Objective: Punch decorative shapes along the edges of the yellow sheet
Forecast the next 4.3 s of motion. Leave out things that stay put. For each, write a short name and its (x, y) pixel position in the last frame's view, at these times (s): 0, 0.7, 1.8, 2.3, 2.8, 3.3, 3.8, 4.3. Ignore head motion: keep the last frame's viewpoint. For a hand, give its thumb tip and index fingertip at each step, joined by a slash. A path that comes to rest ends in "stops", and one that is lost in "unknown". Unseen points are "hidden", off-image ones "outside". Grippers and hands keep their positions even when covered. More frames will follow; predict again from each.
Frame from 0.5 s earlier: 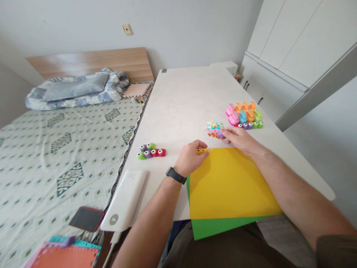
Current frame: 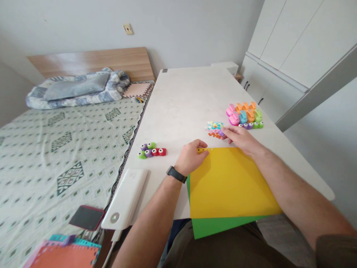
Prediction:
purple one-eyed craft punch: (222, 134) (222, 133) (269, 124) (266, 125) stops
yellow paper sheet: (231, 182) (231, 182) (231, 182) (231, 182) (231, 182) (234, 186) (234, 192) (234, 189)
green paper sheet: (219, 226) (219, 226) (219, 226) (219, 226) (219, 226) (219, 226) (231, 152) (228, 149)
right hand: (222, 129)/(220, 133) (223, 128)/(221, 132) (269, 125)/(270, 122) (265, 127)/(268, 120) unknown

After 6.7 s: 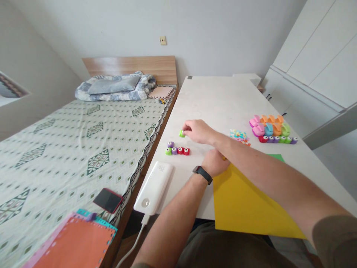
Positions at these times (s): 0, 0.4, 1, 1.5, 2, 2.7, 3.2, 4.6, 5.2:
green one-eyed craft punch: (182, 134) (236, 135) (243, 149) (242, 151) (242, 155) stops
right hand: (184, 134)/(184, 133) (237, 135)/(237, 134) (244, 153)/(240, 146) (244, 156)/(240, 149) (243, 160)/(237, 150) (244, 160)/(236, 152) (244, 161)/(237, 153) (242, 162)/(238, 155) (243, 164)/(236, 156)

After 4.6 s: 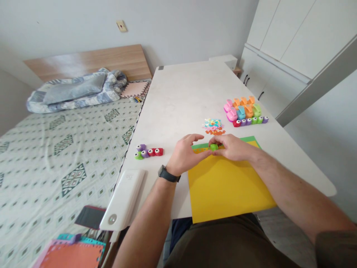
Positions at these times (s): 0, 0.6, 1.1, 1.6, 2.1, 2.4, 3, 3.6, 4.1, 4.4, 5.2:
green one-eyed craft punch: (214, 147) (213, 148) (212, 149) (211, 150) (212, 148) (212, 148) (214, 136) (214, 134) (214, 134) (215, 133) (241, 126)
left hand: (211, 152)/(205, 140) (220, 158)/(211, 147) (219, 157)/(210, 149) (218, 158)/(210, 149) (218, 157)/(211, 148) (217, 161)/(212, 143) (207, 154)/(206, 145) (208, 155)/(209, 147) (212, 155)/(212, 139) (210, 156)/(209, 141) (203, 156)/(204, 145)
right hand: (214, 153)/(210, 147) (215, 155)/(207, 148) (213, 155)/(206, 149) (213, 155)/(206, 150) (213, 155)/(207, 149) (213, 154)/(207, 148) (215, 135)/(213, 138) (217, 127)/(212, 135) (216, 128)/(211, 135) (218, 126)/(212, 134) (240, 130)/(240, 124)

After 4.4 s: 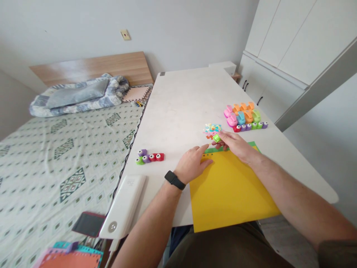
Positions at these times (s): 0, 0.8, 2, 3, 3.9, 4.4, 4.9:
green one-eyed craft punch: (216, 138) (241, 132) (239, 134) stops
red one-eyed craft punch: (160, 157) (160, 157) (160, 157) (158, 151) (217, 148) stops
left hand: (212, 161)/(210, 146) (204, 161)/(205, 151) (205, 162)/(205, 152) (203, 161)/(205, 151) (201, 156)/(205, 155) stops
right hand: (219, 132)/(214, 140) (241, 135)/(240, 130) (231, 128)/(233, 127) (157, 152)/(159, 149) (218, 155)/(212, 146) stops

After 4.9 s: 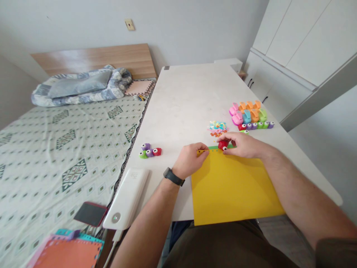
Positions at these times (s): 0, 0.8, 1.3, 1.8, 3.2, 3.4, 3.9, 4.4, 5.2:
red one-eyed craft punch: (223, 145) (222, 149) (222, 149) (223, 150) (220, 151) (221, 151) (221, 151) (221, 151) (225, 138)
left hand: (207, 152)/(210, 152) (207, 151)/(210, 152) (207, 151)/(210, 152) (208, 151)/(211, 152) (227, 160)/(219, 149) (226, 159)/(219, 150) (225, 159)/(219, 150) (225, 159)/(220, 150) (221, 159)/(217, 144)
right hand: (224, 152)/(217, 143) (223, 156)/(216, 148) (224, 157)/(220, 152) (223, 156)/(220, 152) (224, 157)/(219, 153) (224, 157)/(220, 154) (223, 158)/(219, 153) (223, 157)/(218, 153) (223, 144)/(222, 141)

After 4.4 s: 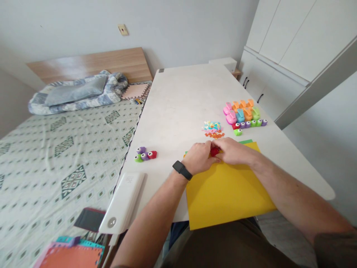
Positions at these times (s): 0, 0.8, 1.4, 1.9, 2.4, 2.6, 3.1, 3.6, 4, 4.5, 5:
red one-eyed craft punch: (214, 151) (218, 138) (216, 138) (212, 143) (211, 138) (213, 134) (218, 132) (223, 128) (251, 122) (245, 132) (245, 131)
left hand: (219, 159)/(213, 150) (215, 160)/(211, 145) (210, 160)/(209, 155) (206, 162)/(203, 159) (203, 163)/(201, 162) stops
right hand: (217, 157)/(212, 153) (216, 145)/(215, 142) (215, 132)/(213, 138) (212, 137)/(211, 145) (212, 136)/(209, 140) (216, 130)/(212, 134) (220, 125)/(217, 135) (228, 119)/(222, 129) (252, 118)/(250, 119) (246, 131)/(244, 130) (247, 129)/(246, 128)

